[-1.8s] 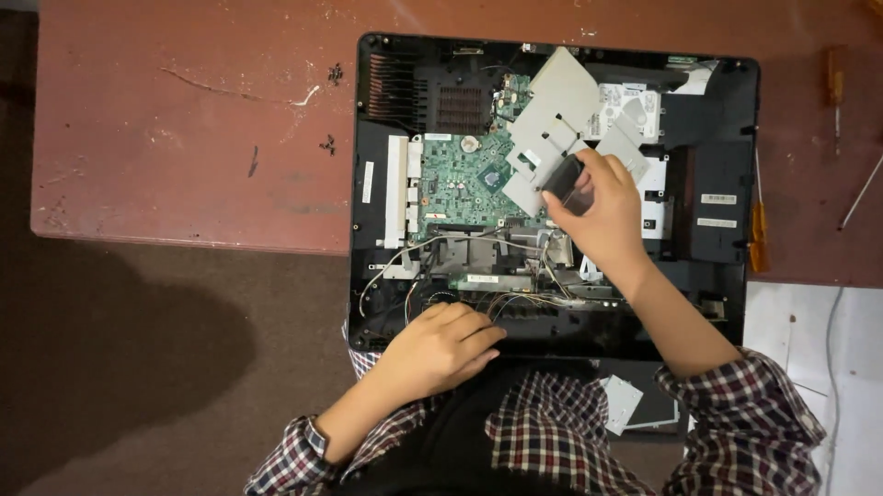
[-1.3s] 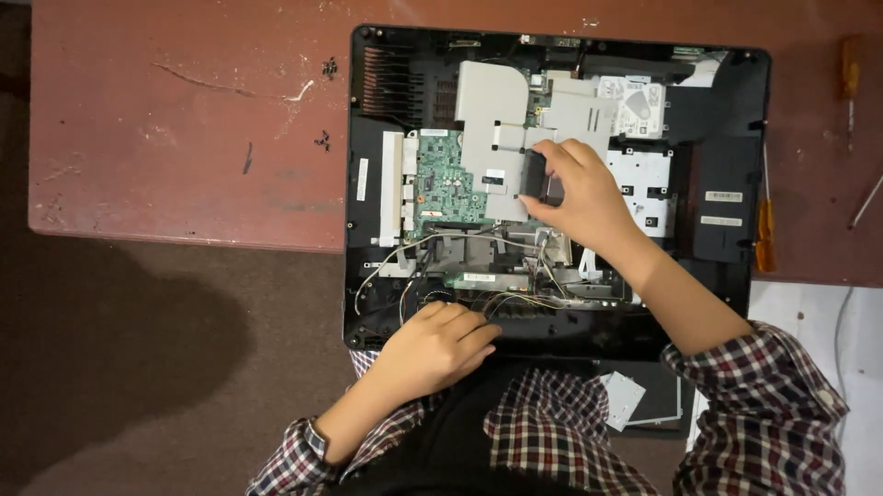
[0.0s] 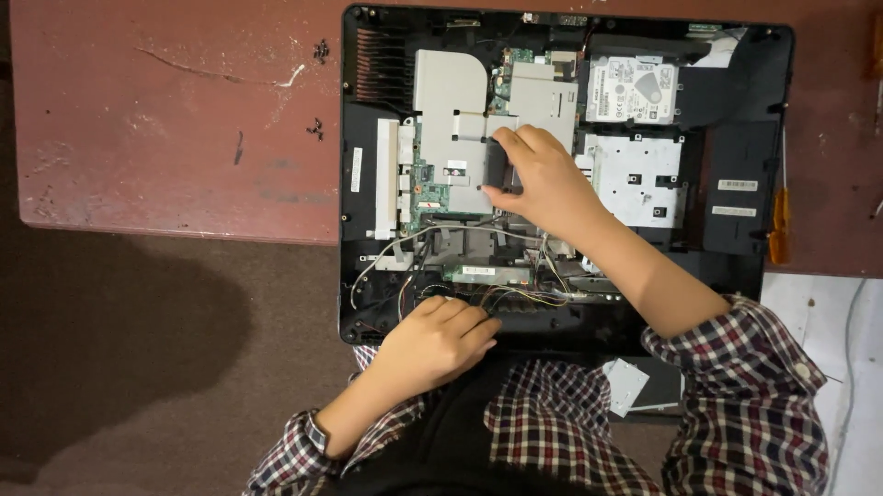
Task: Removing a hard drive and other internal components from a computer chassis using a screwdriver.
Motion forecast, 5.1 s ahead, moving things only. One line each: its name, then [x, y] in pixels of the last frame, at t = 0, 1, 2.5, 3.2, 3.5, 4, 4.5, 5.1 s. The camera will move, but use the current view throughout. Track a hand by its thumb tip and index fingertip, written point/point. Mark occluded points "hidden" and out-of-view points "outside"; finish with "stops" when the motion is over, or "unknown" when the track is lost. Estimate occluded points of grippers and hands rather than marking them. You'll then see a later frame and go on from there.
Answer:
long orange-handled screwdriver: [784, 194] [784, 194] [784, 194] [784, 196] [742, 197] [614, 203] [610, 190] [610, 189]
left hand: [495, 341]/[494, 325] [490, 360]/[499, 329] [496, 358]/[499, 331] [489, 323]/[507, 300] [480, 279]/[483, 248] [469, 187]/[502, 161] [482, 211]/[503, 157] [484, 212]/[502, 156]
right hand: [492, 189]/[495, 140] [500, 203]/[495, 124] [481, 187]/[481, 140] [790, 230]/[809, 226] unknown

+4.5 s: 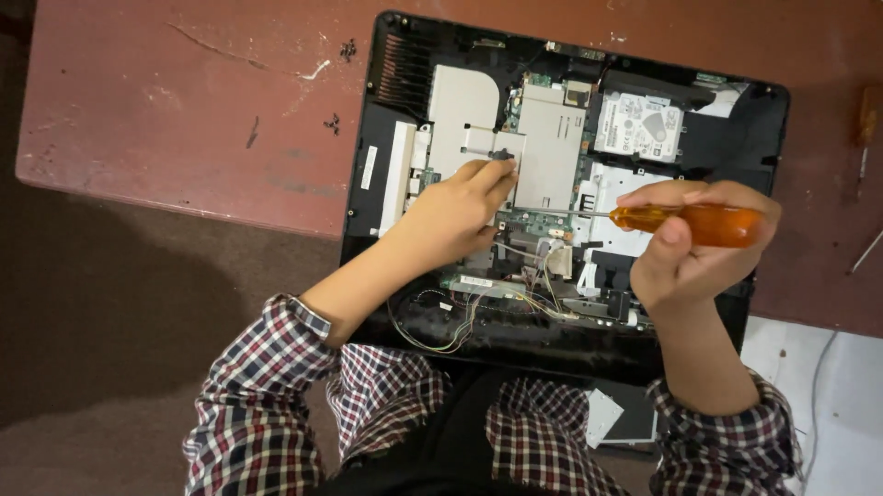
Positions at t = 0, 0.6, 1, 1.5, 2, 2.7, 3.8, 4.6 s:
long orange-handled screwdriver: [618, 216] [620, 214] [608, 214] [606, 213] [605, 212] [581, 196] [579, 217] [584, 207]
left hand: [486, 225]/[512, 176] [487, 227]/[512, 174] [484, 224]/[511, 174] [485, 223]/[512, 174] [485, 224]/[511, 175] [526, 227]/[532, 166] [564, 220]/[593, 196] [571, 230]/[571, 203]
right hand: [678, 222]/[701, 191] [666, 222]/[692, 187] [660, 228]/[680, 187] [658, 220]/[678, 187] [645, 220]/[656, 187] [597, 192]/[655, 194] [606, 206]/[625, 199] [545, 196]/[651, 213]

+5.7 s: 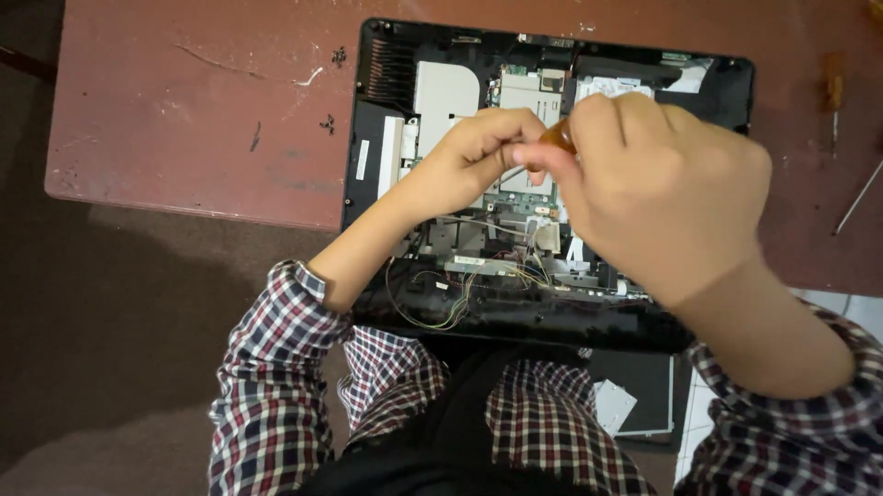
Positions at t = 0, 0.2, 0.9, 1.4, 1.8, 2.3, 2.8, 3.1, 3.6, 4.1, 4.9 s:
long orange-handled screwdriver: [549, 141] [550, 152] [544, 178] [539, 167] [518, 166] [513, 161] [484, 154] [491, 145] [502, 132] [486, 153] [487, 128]
left hand: [533, 149]/[546, 163] [548, 189]/[555, 144] [550, 194]/[532, 179] [528, 184]/[544, 169] [502, 169]/[510, 171] [499, 166]/[506, 171] [464, 169]/[476, 175] [480, 172]/[486, 151] [483, 157]/[500, 141] [470, 155]/[494, 158] [503, 166]/[521, 105]
right hand: [531, 131]/[607, 151] [556, 107]/[630, 142] [531, 191]/[588, 168] [527, 148]/[585, 162] [528, 139]/[560, 138] [518, 134]/[552, 136] [546, 145]/[489, 134] [451, 157]/[551, 175] [466, 137]/[550, 132] [553, 127]/[522, 144] [471, 133]/[539, 131]

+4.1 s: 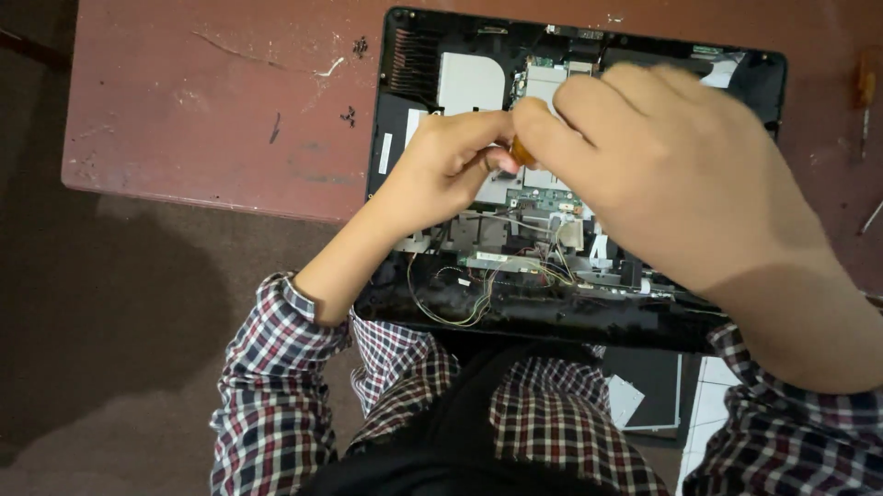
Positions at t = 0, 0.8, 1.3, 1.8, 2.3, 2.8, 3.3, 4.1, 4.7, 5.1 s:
long orange-handled screwdriver: [521, 152] [525, 126] [539, 159] [539, 166] [539, 173] [535, 153] [522, 158] [579, 134] [628, 114] [610, 107]
left hand: [499, 152]/[526, 156] [540, 166]/[558, 102] [527, 153]/[558, 155] [530, 160]/[543, 183] [534, 167]/[542, 188] [517, 162]/[537, 163] [518, 170]/[528, 166] [506, 175]/[511, 185] [503, 166]/[511, 135] [479, 182]/[506, 158]
right hand: [594, 126]/[561, 143] [509, 131]/[578, 130] [529, 157]/[582, 155] [523, 167]/[557, 160] [555, 191]/[543, 157] [536, 160]/[568, 139] [476, 179]/[581, 157] [581, 166]/[475, 143] [654, 116]/[649, 93] [637, 111]/[637, 95]

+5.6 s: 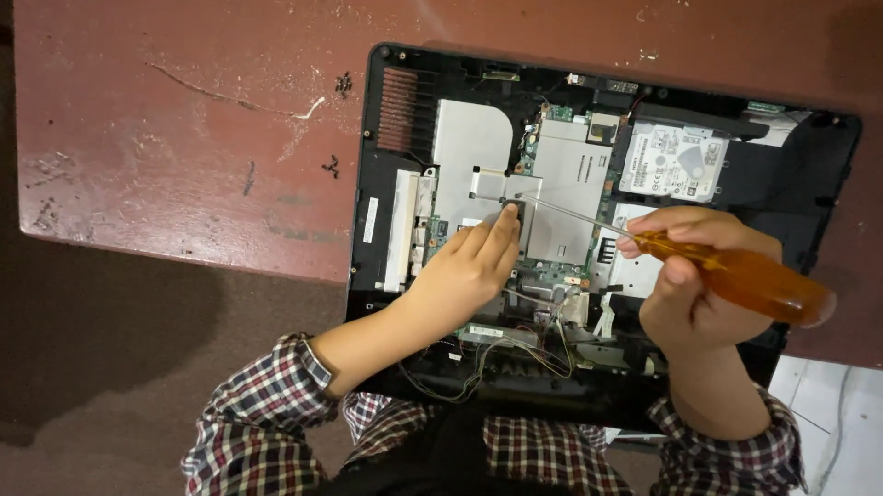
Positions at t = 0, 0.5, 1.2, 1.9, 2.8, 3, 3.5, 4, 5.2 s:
long orange-handled screwdriver: [640, 241] [614, 216] [553, 235] [587, 190] [607, 217] [593, 217] [592, 202] [602, 229] hidden
left hand: [489, 246]/[514, 229] [487, 243]/[513, 226] [486, 250]/[514, 224] [550, 212]/[581, 200] [585, 254]/[608, 211] [590, 236]/[593, 220] [575, 232]/[595, 233] [583, 225]/[586, 229] [594, 255]/[595, 235]
right hand: [673, 258]/[677, 228] [620, 223]/[658, 184] [549, 206]/[644, 237] [527, 219]/[686, 225] [544, 217]/[681, 246] [597, 235]/[636, 174] [587, 233]/[647, 215] [552, 225]/[648, 232] [562, 227]/[679, 269]

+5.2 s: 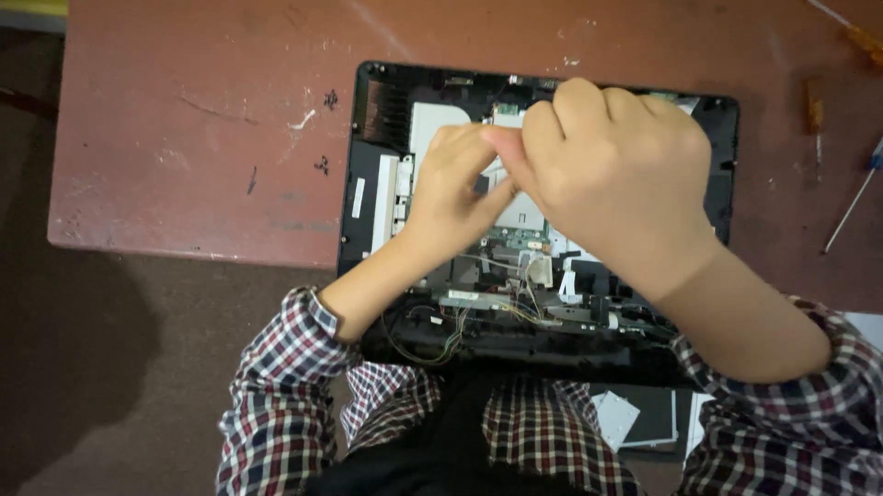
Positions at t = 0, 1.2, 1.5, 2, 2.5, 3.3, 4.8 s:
long orange-handled screwdriver: hidden [529, 194] [785, 191] [817, 320] [814, 406] [682, 439] [753, 239]
flat silver rectangular metal cover: [617, 417] [617, 417] [617, 417] [617, 417] [617, 417] [671, 402] [694, 248]
left hand: [524, 172]/[521, 155] [502, 186]/[534, 139] [500, 246]/[519, 187] [524, 359]/[539, 323] [499, 317]/[515, 286] [560, 319]/[591, 282] [617, 381]/[604, 381]
right hand: [485, 127]/[570, 149] [494, 210]/[560, 194] [867, 279]/outside [793, 367]/[801, 353] [787, 401]/[771, 399] [654, 407]/[670, 440] [709, 235]/[718, 254]

